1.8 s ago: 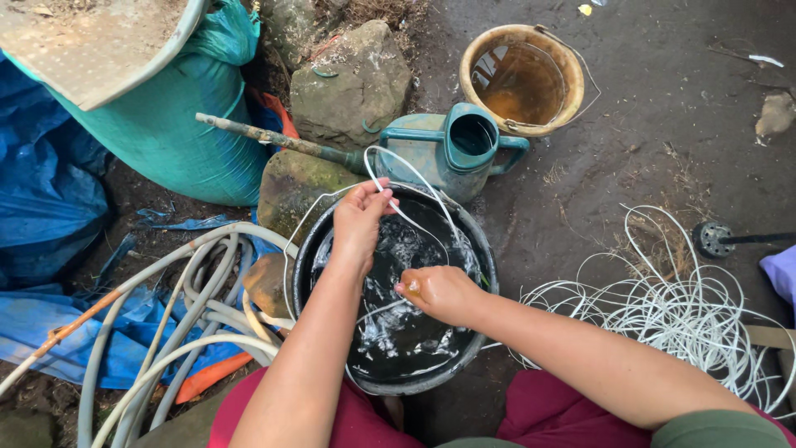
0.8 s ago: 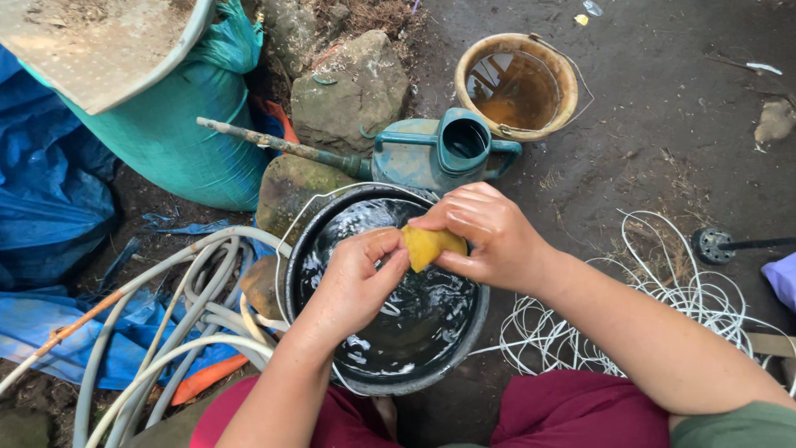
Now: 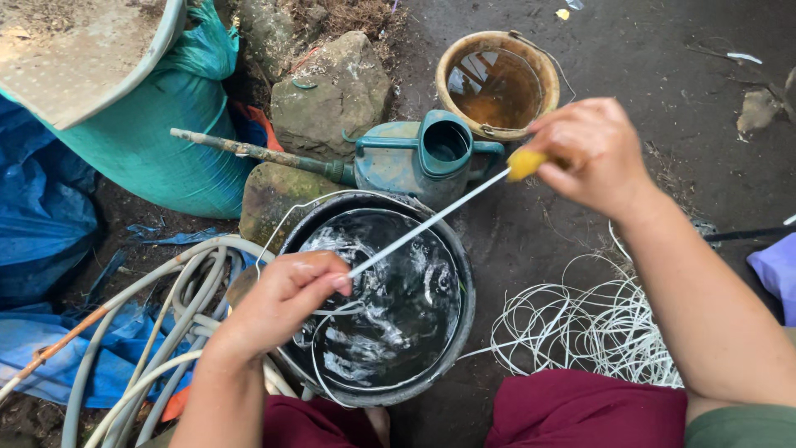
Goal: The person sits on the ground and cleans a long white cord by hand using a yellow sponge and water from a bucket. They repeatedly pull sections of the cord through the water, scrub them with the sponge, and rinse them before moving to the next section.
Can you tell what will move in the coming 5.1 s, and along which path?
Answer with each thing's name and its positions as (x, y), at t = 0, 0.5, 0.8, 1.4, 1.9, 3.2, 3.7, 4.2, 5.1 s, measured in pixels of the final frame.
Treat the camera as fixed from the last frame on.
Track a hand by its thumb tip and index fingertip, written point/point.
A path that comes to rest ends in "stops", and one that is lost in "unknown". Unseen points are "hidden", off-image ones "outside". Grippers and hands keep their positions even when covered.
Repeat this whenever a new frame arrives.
yellow sponge: (525, 163) (581, 122) (550, 149) (608, 120) (415, 243) (406, 264) (433, 270) (517, 208) (440, 262)
long white cord: (429, 223) (439, 211) (421, 227) (313, 242) (358, 236) (383, 237) (341, 247) (361, 223) (407, 271)
left hand: (334, 280)/(336, 293) (311, 295)/(313, 307) (297, 305)/(299, 317) (203, 295)/(218, 304) (353, 243)/(363, 235) (384, 246)/(389, 239) (222, 215)/(225, 215) (79, 229)/(86, 225) (408, 280)/(396, 288)
right hand: (545, 161)/(544, 152) (590, 128)/(595, 121) (555, 151)/(560, 136) (597, 121)/(603, 112) (418, 269)/(407, 208) (395, 270)/(385, 262) (435, 282)/(421, 280) (517, 219)/(504, 220) (445, 277)/(435, 275)

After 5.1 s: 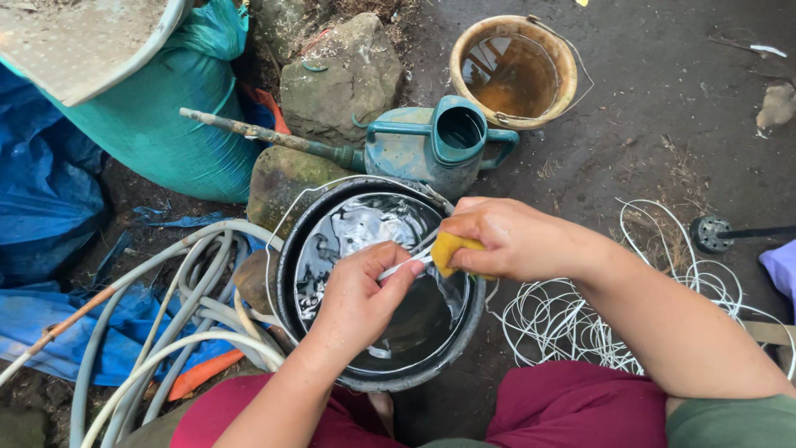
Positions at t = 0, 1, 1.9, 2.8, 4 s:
yellow sponge: (451, 251) (559, 200) (476, 290) (515, 222) (478, 288)
long white cord: (417, 259) (435, 234) (450, 295) (430, 276) (442, 290)
left hand: (418, 269)/(405, 276) (332, 267)/(326, 267) (445, 297)/(426, 314) (416, 281)/(428, 283) (432, 291)/(425, 296)
right hand: (457, 267)/(446, 264) (557, 213)/(547, 217) (482, 305)/(476, 298) (486, 258)/(483, 229) (453, 300)/(450, 286)

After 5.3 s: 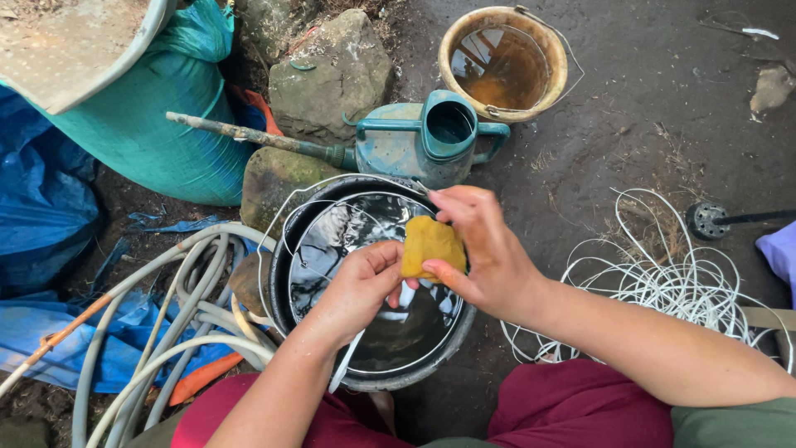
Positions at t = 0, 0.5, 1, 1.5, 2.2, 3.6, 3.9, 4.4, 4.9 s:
yellow sponge: (430, 248) (424, 253) (437, 256) (449, 251) (577, 205) (481, 253) (533, 226) (539, 229) (459, 276)
long white cord: (398, 276) (399, 272) (406, 262) (412, 258) (444, 231) (423, 253) (405, 225) (416, 243) (440, 279)
left hand: (408, 269)/(424, 268) (406, 275)/(423, 272) (396, 269)/(410, 256) (390, 266)/(395, 272) (333, 259)/(344, 261) (372, 260)/(379, 264) (303, 228)/(308, 230) (312, 256)/(312, 255) (437, 283)/(431, 291)
right hand: (430, 267)/(438, 200) (440, 278)/(400, 252) (443, 271)/(427, 241) (460, 261)/(447, 242) (578, 219)/(556, 204) (483, 265)/(469, 257) (527, 234)/(512, 227) (540, 237)/(527, 232) (459, 291)/(462, 276)

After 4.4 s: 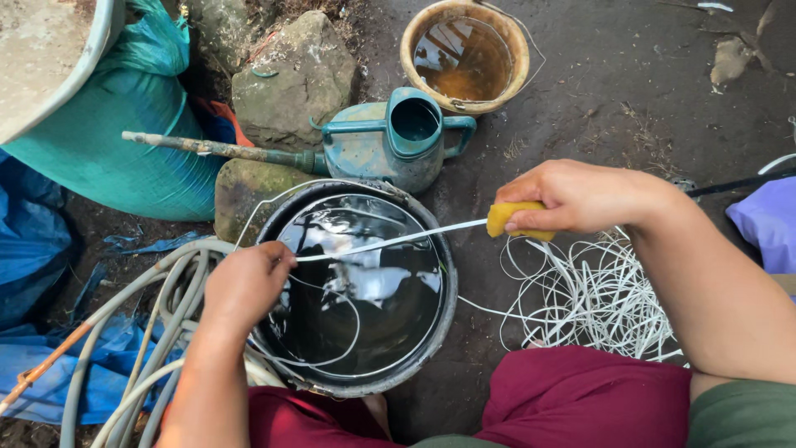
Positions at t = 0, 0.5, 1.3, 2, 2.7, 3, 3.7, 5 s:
yellow sponge: (512, 219) (434, 273) (528, 215) (468, 260) (485, 236) (534, 208) (488, 256) (630, 167)
long white cord: (392, 241) (416, 277) (376, 221) (431, 259) (389, 239) (395, 217) (441, 260) (443, 194)
left hand: (288, 263)/(289, 262) (415, 281)/(409, 290) (247, 219)/(238, 241) (406, 285)/(418, 250) (319, 240)/(306, 258) (277, 235)/(274, 242) (423, 295)/(426, 245) (305, 254)/(294, 243)
right hand: (513, 226)/(501, 223) (435, 288)/(438, 272) (524, 223)/(513, 230) (467, 267)/(469, 258) (480, 240)/(471, 240) (533, 215)/(519, 217) (489, 267)/(476, 262) (626, 175)/(612, 179)

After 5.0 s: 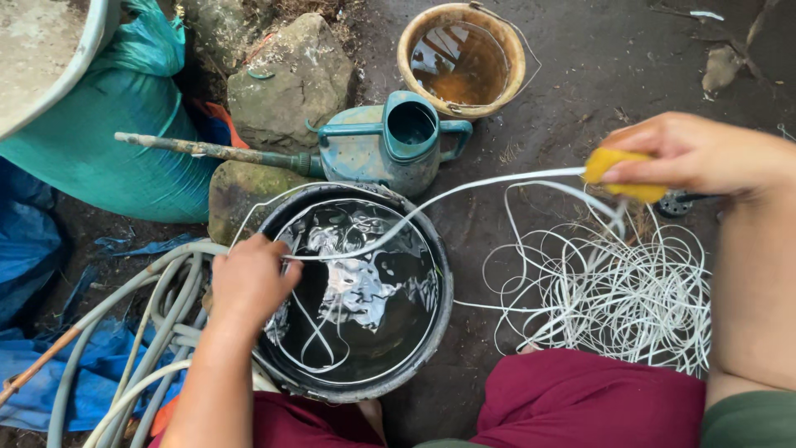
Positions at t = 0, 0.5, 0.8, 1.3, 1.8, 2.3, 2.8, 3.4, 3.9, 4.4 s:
yellow sponge: (619, 172) (447, 270) (460, 266) (555, 213) (554, 209) (552, 237) (534, 181) (425, 267) (439, 247) (437, 226)
long white cord: (435, 199) (419, 272) (404, 265) (397, 229) (432, 220) (437, 248) (444, 238) (405, 286) (410, 284) (383, 223)
left hand: (296, 260)/(285, 249) (417, 273)/(415, 290) (375, 260)/(362, 282) (252, 244)/(249, 256) (329, 294)/(344, 270) (385, 304)/(373, 253) (385, 309)/(403, 305) (404, 288)/(421, 285) (399, 297)/(426, 290) (346, 258)/(345, 256)
right hand: (615, 179)/(602, 183) (439, 282)/(446, 273) (456, 273)/(443, 269) (548, 222)/(539, 229) (542, 215)/(535, 226) (548, 252)/(547, 261) (526, 174)/(510, 185) (408, 290)/(414, 254) (430, 265)/(426, 260) (443, 249)/(428, 212)

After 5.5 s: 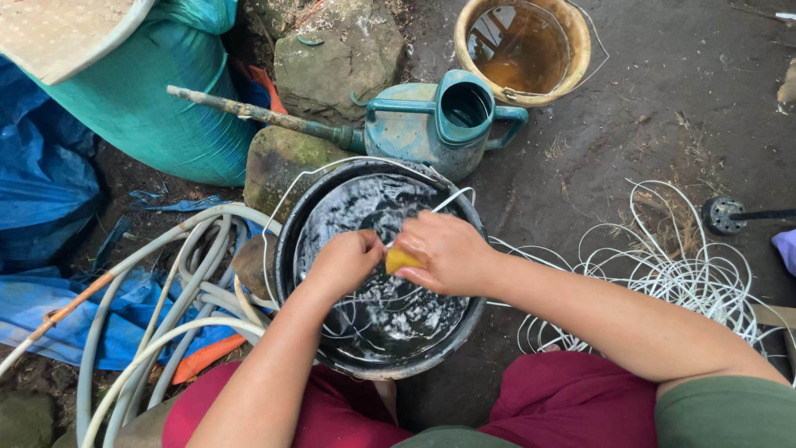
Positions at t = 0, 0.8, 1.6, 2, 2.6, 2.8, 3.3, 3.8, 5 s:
yellow sponge: (403, 260) (439, 233) (632, 151) (550, 200) (460, 248) (505, 221) (621, 154) (469, 243) (688, 159)
long white cord: (384, 250) (400, 233) (457, 198) (466, 203) (445, 258) (424, 222) (461, 201) (447, 252) (489, 200)
left hand: (380, 249)/(378, 253) (370, 237)/(369, 237) (320, 235)/(314, 234) (333, 249)/(334, 223) (439, 261)/(432, 263) (369, 221)/(365, 231) (336, 235)/(332, 237) (446, 263)/(450, 251) (329, 237)/(329, 236)
right hand: (402, 278)/(401, 250) (460, 241)/(446, 234) (621, 168)/(606, 164) (550, 218)/(534, 209) (467, 265)/(455, 258) (506, 232)/(490, 232) (621, 176)/(602, 170) (477, 259)/(466, 255) (686, 184)/(661, 178)

